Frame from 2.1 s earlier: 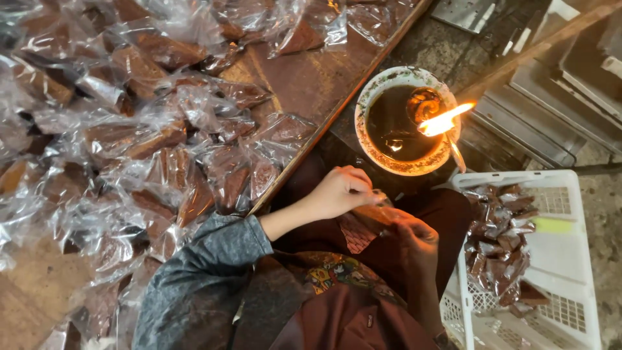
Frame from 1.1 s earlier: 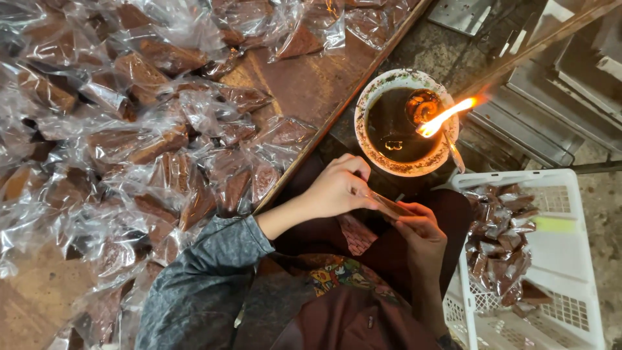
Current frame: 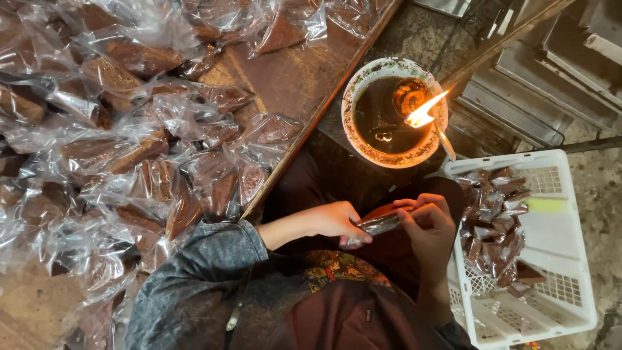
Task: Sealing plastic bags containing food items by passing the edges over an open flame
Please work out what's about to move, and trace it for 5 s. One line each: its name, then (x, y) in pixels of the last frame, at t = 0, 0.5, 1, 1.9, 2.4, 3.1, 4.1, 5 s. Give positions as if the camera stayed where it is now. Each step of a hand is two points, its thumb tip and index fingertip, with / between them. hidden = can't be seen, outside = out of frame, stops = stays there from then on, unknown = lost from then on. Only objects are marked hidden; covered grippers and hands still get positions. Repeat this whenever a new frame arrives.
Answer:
triangular brown cake in plastic bag: (382, 222) (382, 211) (389, 210) (411, 168) (378, 176) (480, 197) hidden hidden
triangular brown cake in plastic bag: hidden hidden hidden hidden hidden hidden (185, 57) (355, 199)
left hand: (373, 242)/(359, 244) (373, 236)/(374, 238) (369, 260)/(396, 244) (386, 240)/(388, 237) (361, 159)/(358, 149) (363, 175)/(367, 162) (177, 36)/(170, 34) (355, 191)/(343, 173)
right hand: (400, 211)/(412, 221) (392, 214)/(392, 192) (398, 204)/(385, 202) (418, 142)/(444, 138) (383, 181)/(419, 172) (454, 189)/(481, 184) (416, 205)/(432, 190) (348, 219)/(357, 199)

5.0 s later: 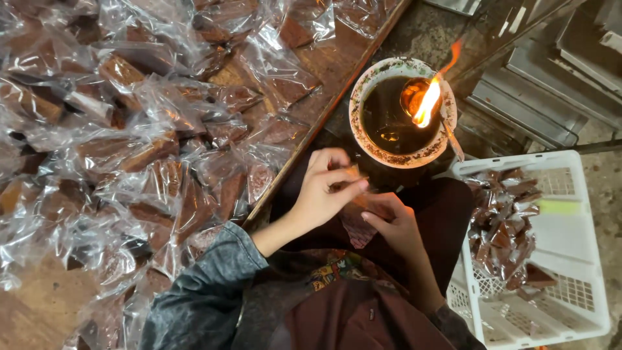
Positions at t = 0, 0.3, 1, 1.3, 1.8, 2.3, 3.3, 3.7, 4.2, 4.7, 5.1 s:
triangular brown cake in plastic bag: (367, 199) (362, 207) (380, 196) (377, 194) (427, 185) (402, 199) (373, 215) (412, 184) (414, 177) (382, 180) (386, 182)
left hand: (368, 191)/(357, 173) (365, 198)/(350, 197) (365, 194)/(353, 189) (361, 189)/(346, 193) (341, 167)/(332, 160) (372, 198)/(366, 199) (381, 234)/(387, 219) (387, 212)/(397, 212) (392, 223)/(393, 225) (370, 160)/(377, 154) (380, 186)/(376, 156)
right hand: (359, 219)/(368, 200) (377, 217)/(374, 206) (408, 201)/(405, 209) (389, 212)/(402, 204) (449, 207)/(464, 218) (421, 215)/(435, 216) (372, 223)/(375, 205) (425, 166)/(441, 150) (437, 149)/(440, 149) (384, 182)/(388, 197) (409, 194)/(404, 193)

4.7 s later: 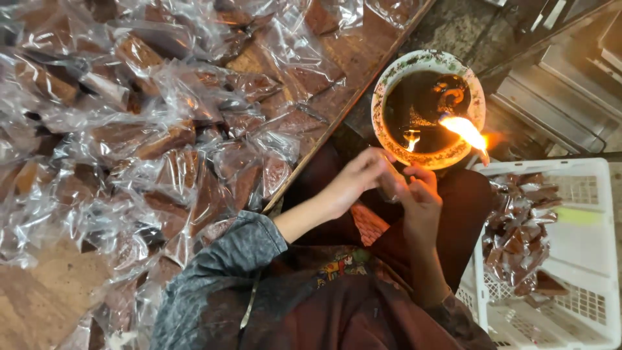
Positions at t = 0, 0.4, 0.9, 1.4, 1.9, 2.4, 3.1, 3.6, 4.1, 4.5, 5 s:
triangular brown cake in plastic bag: (307, 68) (307, 68) (307, 68) (307, 68) (305, 73) (324, 86) hidden hidden hidden hidden (376, 149)
left hand: (384, 161)/(392, 156) (394, 189)/(391, 158) (312, 91)/(312, 74) (283, 53)/(249, 27) (276, 35)/(250, 19) (326, 86)/(315, 92) (330, 94)/(318, 96) (332, 95)/(323, 97) (333, 97)/(330, 96) (328, 100)/(324, 99) (380, 169)/(376, 162)
right hand: (399, 185)/(402, 201) (424, 198)/(419, 196) (475, 214)/(468, 208) (420, 212)/(422, 208) (413, 202)/(414, 200) (408, 199)/(408, 198) (409, 198)/(410, 198) (410, 197)/(411, 196) (410, 202)/(411, 200) (411, 200)/(413, 198) (399, 208)/(414, 192)

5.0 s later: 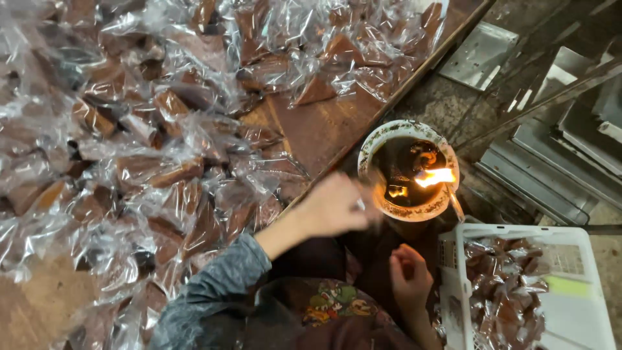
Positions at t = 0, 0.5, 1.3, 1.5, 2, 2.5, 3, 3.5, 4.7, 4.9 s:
triangular brown cake in plastic bag: (364, 199) (369, 262) (361, 241) (360, 241) (366, 244) (388, 249) (372, 237) (380, 246) (385, 235) (390, 237)
left hand: (369, 218)/(367, 212) (377, 244)/(378, 236) (360, 212)/(355, 208) (360, 221)/(350, 210) (358, 221)/(360, 213) (355, 226)/(359, 225) (359, 240)/(367, 213) (362, 229)/(363, 225) (367, 217)/(376, 196) (369, 245)/(377, 222)
right hand: (390, 260)/(405, 246) (358, 280)/(370, 247) (365, 262)/(373, 237) (371, 260)/(374, 242) (373, 263)/(375, 245) (400, 276)/(404, 257) (385, 262)/(386, 246) (384, 259)/(392, 250) (413, 248)/(405, 259) (418, 247)/(409, 257)

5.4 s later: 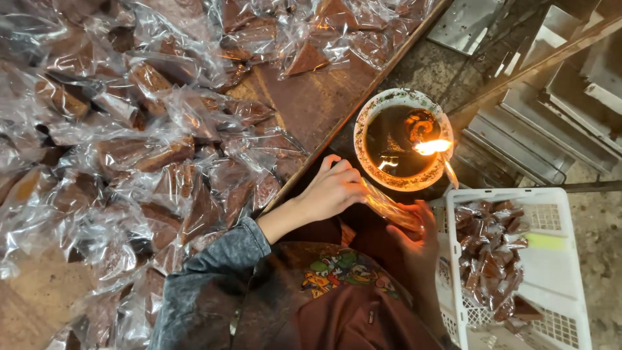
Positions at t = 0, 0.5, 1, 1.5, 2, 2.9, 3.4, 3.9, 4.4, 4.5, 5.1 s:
triangular brown cake in plastic bag: (391, 208) (386, 202) (388, 202) (404, 217) (391, 245) (377, 245) (378, 258) (377, 263) (376, 250) (376, 247) (412, 204)
left hand: (365, 203)/(364, 195) (369, 194)/(357, 194) (368, 187)/(342, 193) (369, 230)/(376, 213) (380, 265)/(371, 273) (376, 259)/(381, 263) (378, 278)/(375, 279) (377, 281)/(370, 284) (382, 275)/(375, 283) (383, 274)/(382, 278) (402, 262)/(407, 262)
right hand: (387, 229)/(425, 201) (401, 217)/(403, 221) (413, 208)/(420, 221) (430, 205)/(438, 220) (406, 221)/(418, 226) (365, 252)/(375, 221) (380, 260)/(379, 236) (382, 264)/(372, 241) (375, 247)/(370, 231) (371, 246)/(376, 226) (434, 186)/(427, 193)

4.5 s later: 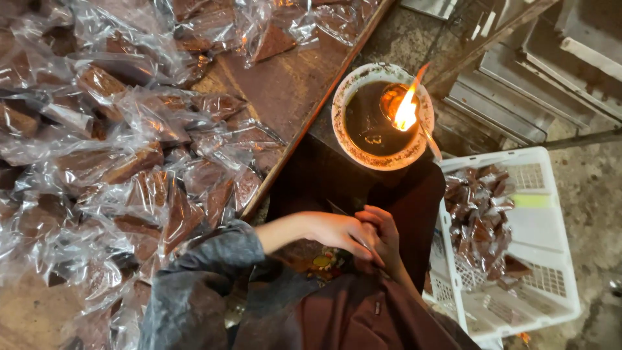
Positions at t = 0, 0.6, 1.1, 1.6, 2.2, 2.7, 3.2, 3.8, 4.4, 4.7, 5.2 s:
triangular brown cake in plastic bag: (367, 233) (398, 186) (386, 182) (388, 170) (395, 179) (493, 211) hidden hidden hidden hidden hidden
triangular brown cake in plastic bag: (221, 105) (221, 105) (221, 105) (221, 105) (221, 105) (221, 105) (221, 105) (218, 101) (215, 97) (214, 95) (374, 178)
clear plastic bag: hidden hidden hidden hidden hidden hidden hidden (212, 88) (251, 94) stops
left hand: (377, 261)/(377, 265) (395, 245)/(399, 243) (391, 210)/(391, 215) (371, 148)/(373, 146) (390, 172)/(395, 152) (331, 119)/(330, 92) (143, 108)/(128, 95) (210, 86)/(168, 47) (206, 109)/(197, 90) (215, 129)/(190, 99) (366, 201)/(365, 166)
right hand: (362, 232)/(366, 211) (418, 165)/(412, 173) (407, 146)/(404, 163) (405, 173)/(402, 192) (409, 175)/(408, 191) (493, 212)/(490, 186) (441, 198)/(441, 188) (343, 212)/(334, 203) (338, 218)/(329, 211) (341, 219)/(333, 214) (372, 191)/(388, 156)

